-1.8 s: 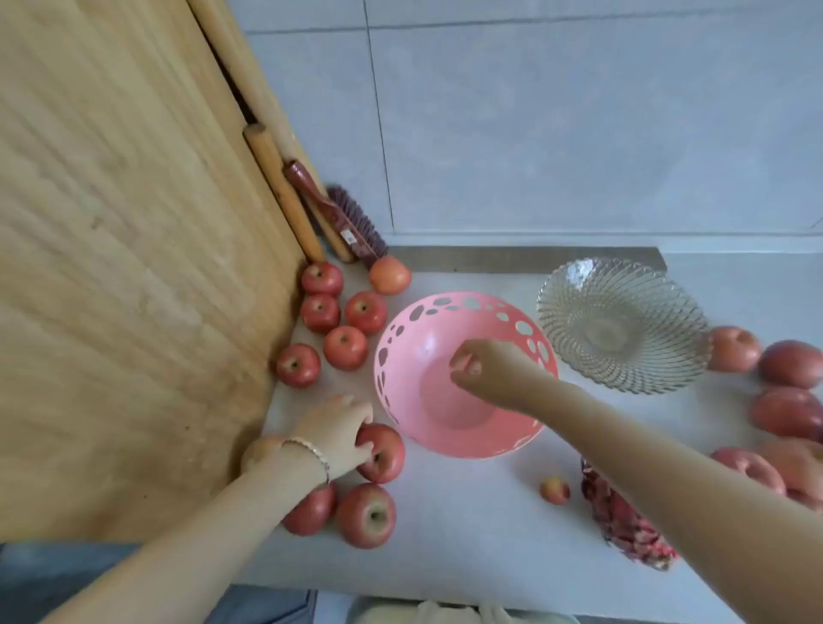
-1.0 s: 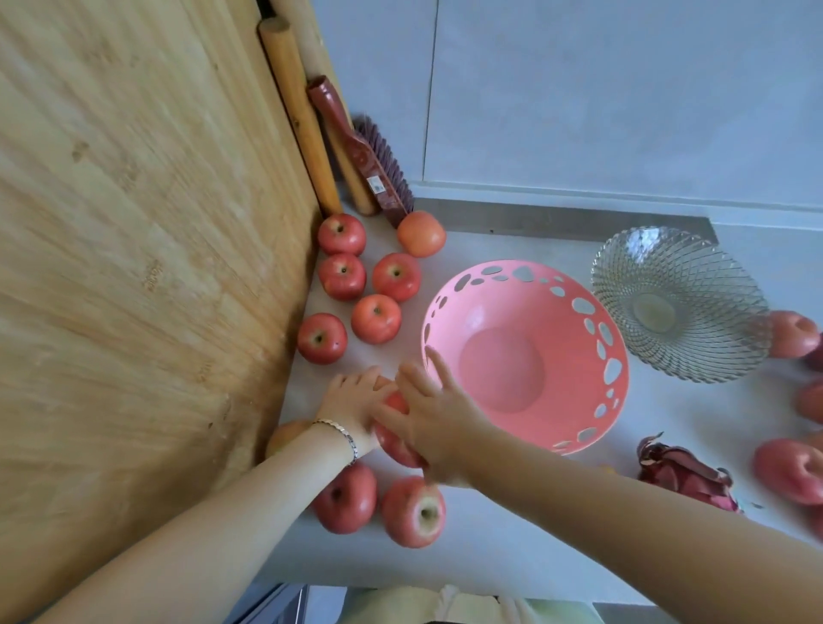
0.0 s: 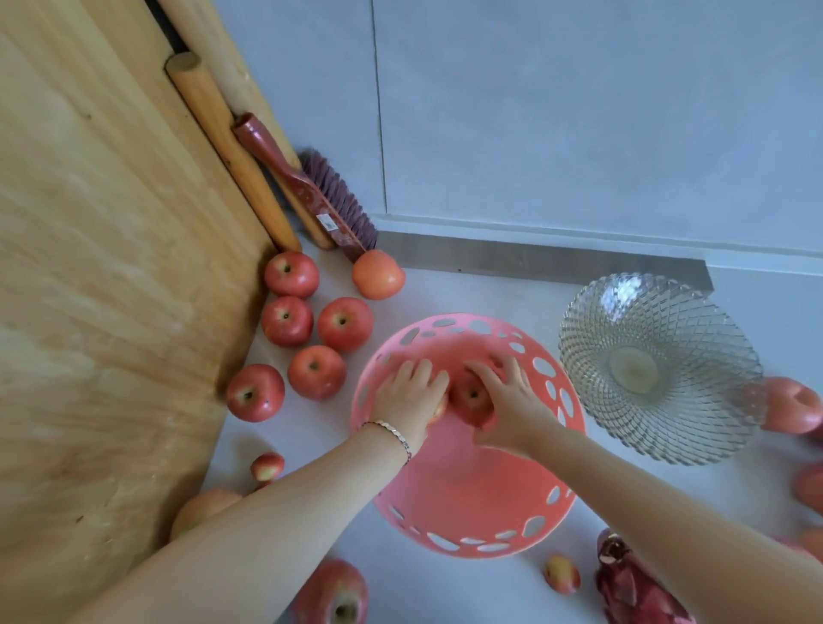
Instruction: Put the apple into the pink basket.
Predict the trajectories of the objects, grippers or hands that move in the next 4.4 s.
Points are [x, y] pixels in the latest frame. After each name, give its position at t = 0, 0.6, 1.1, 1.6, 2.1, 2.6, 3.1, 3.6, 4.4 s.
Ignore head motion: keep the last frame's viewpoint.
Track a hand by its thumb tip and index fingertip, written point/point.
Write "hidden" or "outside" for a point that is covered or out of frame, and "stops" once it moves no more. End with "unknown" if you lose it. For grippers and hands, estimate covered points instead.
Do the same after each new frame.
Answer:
small yellow apple: [436, 404] [425, 411] [420, 398] [420, 398] [420, 398] [420, 398] [422, 407] [432, 396] [436, 414]
red apple: [473, 395] [479, 405] [486, 409] stops
large red apple with pale top: [331, 596] [331, 596] [314, 617] [315, 550] [450, 480] [451, 515] [451, 515] [451, 515] [431, 479]
large red apple: [262, 586] [262, 586] [261, 589] [278, 574] [314, 505] [416, 472] [516, 468] [466, 491] [473, 473]
left hand: [422, 421]/[440, 371] [429, 429]/[439, 367] [286, 541]/[283, 524] [264, 595]/[278, 533] [334, 548]/[314, 459] [425, 502]/[420, 405] [416, 429]/[416, 391] [436, 400]/[413, 375] [432, 489]/[449, 399]
right hand: [476, 435]/[464, 361] [462, 436]/[485, 357] outside/[298, 563] [313, 597]/[319, 488] [437, 502]/[463, 438] [439, 497]/[438, 415] [507, 471]/[491, 439] [465, 482]/[434, 453] [449, 447]/[451, 431]

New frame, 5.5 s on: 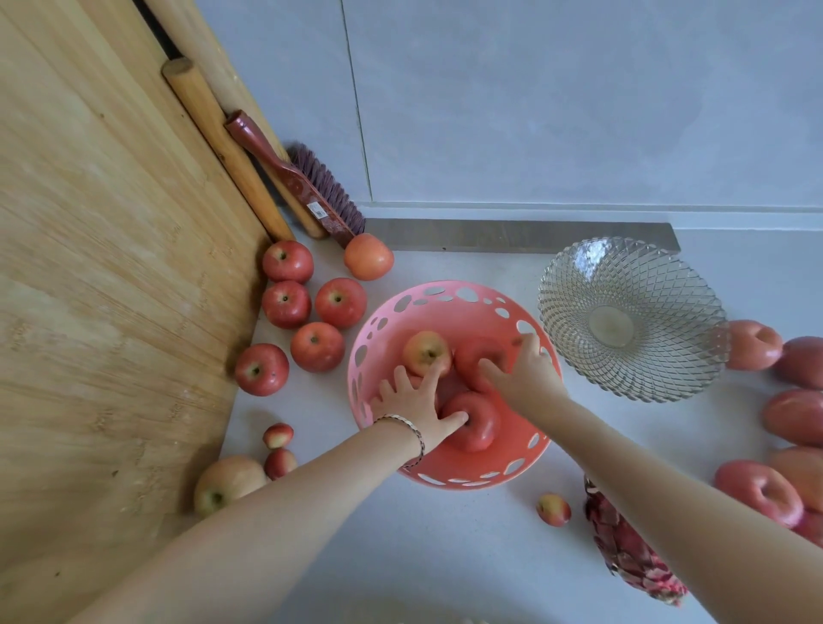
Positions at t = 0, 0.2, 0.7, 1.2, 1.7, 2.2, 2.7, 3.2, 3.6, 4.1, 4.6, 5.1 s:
dark red apple: [316, 347] [316, 347] [316, 347] [326, 344] [370, 306] [465, 315] [449, 326] [453, 327] [459, 323] stops
red apple: [261, 369] [261, 369] [261, 369] [261, 369] [261, 369] [261, 369] [261, 369] [268, 356] [275, 344] [279, 316] [308, 347] [343, 374]
red apple: [341, 302] [341, 302] [341, 302] [341, 302] [341, 302] [341, 302] [341, 302] [341, 302] [341, 302] [333, 296] [400, 369] [392, 381]
pink plastic basket: [455, 385] [455, 385] [455, 385] [455, 385] [455, 385] [460, 387] [468, 408] stops
left hand: [464, 413]/[440, 359] [465, 413]/[437, 356] [462, 407]/[439, 361] [345, 366]/[324, 321] [399, 316]/[371, 278] [361, 371]/[367, 330] [354, 397]/[376, 351] [310, 366]/[290, 328] [306, 363]/[270, 318] [311, 334]/[278, 286] [345, 367]/[298, 314] [374, 408]/[348, 338]
right hand: [479, 363]/[515, 344] [457, 375]/[482, 333] [453, 379]/[483, 334] [457, 391]/[450, 375] [391, 371]/[396, 289] [446, 346]/[459, 285] [448, 349]/[427, 306] [443, 358]/[437, 302] [360, 321]/[349, 282] [324, 325]/[328, 273] [400, 413]/[391, 335] [375, 434]/[365, 317]

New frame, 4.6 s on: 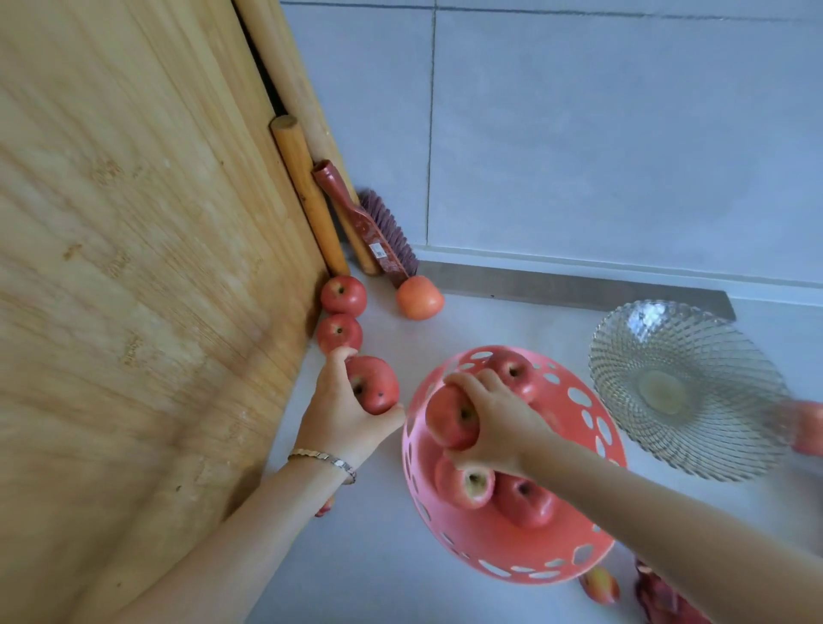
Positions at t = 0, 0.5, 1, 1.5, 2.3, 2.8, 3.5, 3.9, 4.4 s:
red apple: [566, 428] [566, 428] [566, 428] [566, 428] [566, 428] [566, 428] [556, 444] [553, 427] [543, 431]
dark red apple: [512, 376] [512, 376] hidden hidden [516, 376] [549, 369] [531, 371] [538, 376] [539, 376]
red apple: [370, 385] [406, 418] [503, 380] [466, 387] [476, 375] hidden hidden hidden hidden
red apple: [451, 416] [447, 428] [449, 423] [446, 433] hidden hidden hidden hidden hidden
left hand: [402, 408]/[363, 352] [431, 455]/[411, 382] [470, 449]/[450, 381] [449, 464]/[445, 400] [490, 395]/[461, 341] [489, 399]/[479, 345] [528, 402]/[524, 338] [532, 406]/[550, 353] [531, 405]/[550, 355]
right hand: [450, 461]/[444, 380] [427, 480]/[427, 362] [481, 419]/[489, 343] [483, 390]/[434, 359] [504, 407]/[529, 355] [526, 402]/[567, 349] [510, 416]/[553, 362] [511, 451]/[539, 410] [516, 433]/[556, 390]

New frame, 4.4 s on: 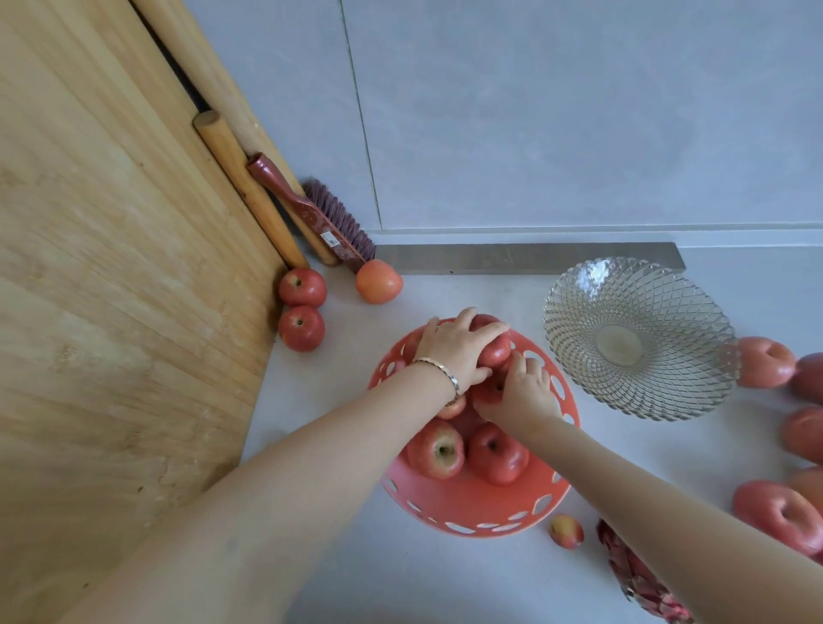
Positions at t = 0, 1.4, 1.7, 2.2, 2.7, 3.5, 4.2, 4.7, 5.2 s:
yellow-green apple: hidden [452, 436] [435, 464] [462, 496] stops
orange-red apple: [378, 280] [378, 280] [378, 280] [378, 280] [378, 280] [366, 277] [475, 358] [549, 445] [532, 436]
red apple: [301, 328] [301, 328] [301, 328] [301, 328] [301, 328] [312, 328] [409, 450] [420, 462] [419, 463]
left hand: [485, 370]/[501, 321] [390, 438]/[388, 425] [381, 441]/[384, 419] [421, 465]/[428, 445] [361, 406]/[364, 382] [330, 340]/[290, 304] [424, 485]/[430, 408] [427, 491]/[434, 420] [427, 494]/[434, 424]
right hand: [475, 399]/[512, 354] [424, 476]/[443, 406] [415, 494]/[425, 432] [463, 538]/[431, 468] [427, 432]/[413, 403] [363, 300]/[368, 260] [464, 413]/[457, 322] [535, 485]/[522, 401] [519, 453]/[515, 383]

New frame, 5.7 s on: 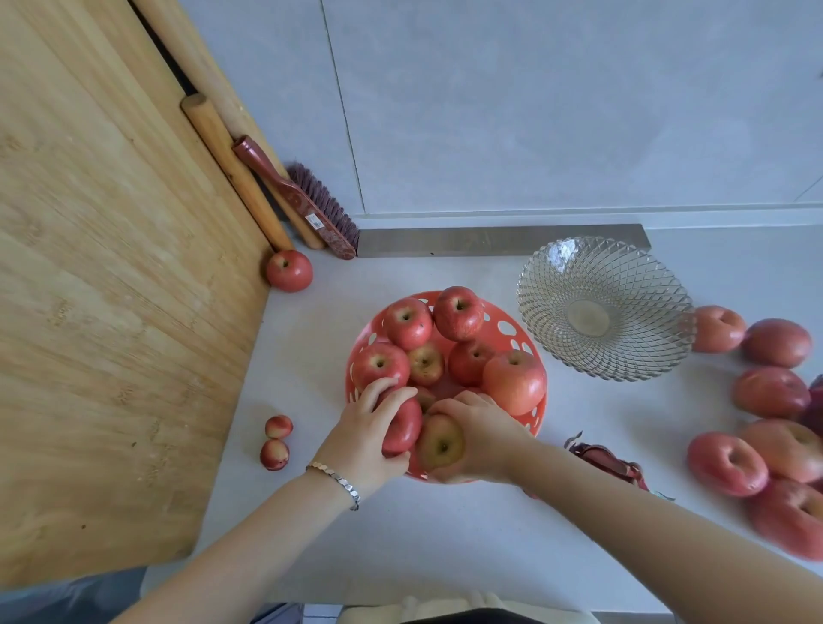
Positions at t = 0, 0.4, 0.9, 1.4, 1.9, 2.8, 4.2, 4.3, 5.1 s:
yellow-green apple: [440, 441] [452, 442] [456, 443] [464, 445] [471, 443] [461, 447] stops
orange-red apple: [514, 381] [514, 381] [514, 381] [514, 381] [504, 391] [501, 365] [511, 399] [513, 401] [523, 404]
red apple: [288, 270] [288, 270] [288, 270] [288, 270] [288, 270] [294, 267] [512, 323] [519, 325] [509, 340]
left hand: [406, 450]/[415, 388] [411, 453]/[420, 388] [424, 451]/[428, 390] [424, 434]/[433, 400] [483, 461]/[480, 400] [312, 284]/[279, 244] [528, 355]/[514, 294] [532, 357]/[523, 300] [533, 402]/[490, 356]
right hand: [424, 482]/[422, 414] [440, 474]/[434, 431] [455, 473]/[441, 407] [444, 403]/[447, 357] [496, 404]/[489, 359] [391, 280]/[381, 273] [502, 442]/[508, 374] [500, 444]/[507, 367] [496, 351]/[504, 313]

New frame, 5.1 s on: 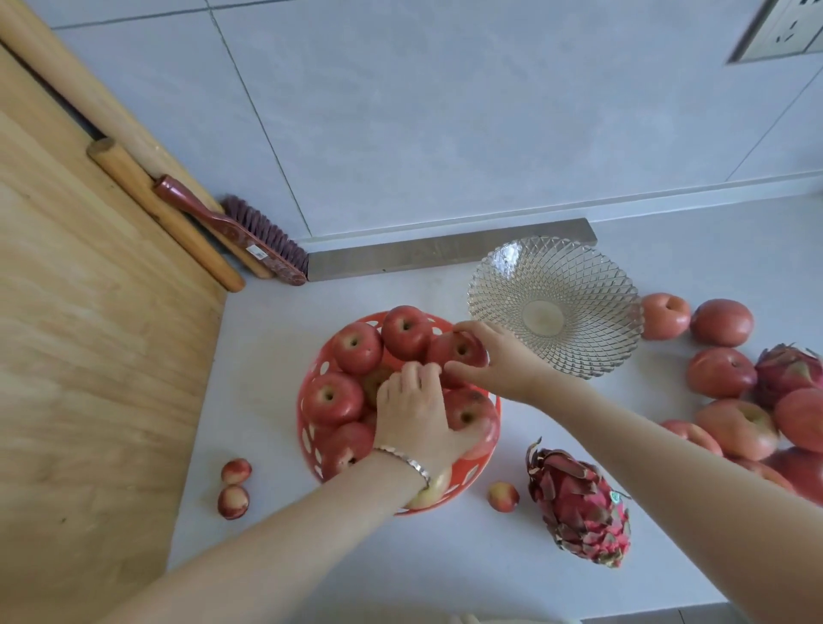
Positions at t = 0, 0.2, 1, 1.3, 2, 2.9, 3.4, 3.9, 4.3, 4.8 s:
tiny red apple: [235, 471] [235, 471] [235, 471] [235, 471] [235, 471] [244, 472] [261, 485] [286, 503] [303, 518] [303, 441]
tiny dark red apple: [233, 502] [233, 502] [233, 502] [233, 502] [233, 502] [266, 481] [295, 464] [367, 499] [371, 502] [374, 498]
left hand: [482, 418]/[438, 374] [494, 454]/[445, 390] [420, 422]/[407, 407] [363, 433]/[370, 424] [271, 468]/[277, 447] [254, 486]/[249, 453] [314, 412]/[315, 392] [295, 454]/[296, 470] [309, 479]/[311, 483] [328, 450]/[302, 423]
right hand: [443, 369]/[449, 327] [435, 376]/[435, 328] [514, 452]/[510, 437] [502, 495]/[486, 472] [381, 412]/[375, 394] [383, 409]/[376, 407] [336, 448]/[304, 402] [370, 548]/[369, 504] [371, 544]/[370, 509] [369, 531]/[357, 471]

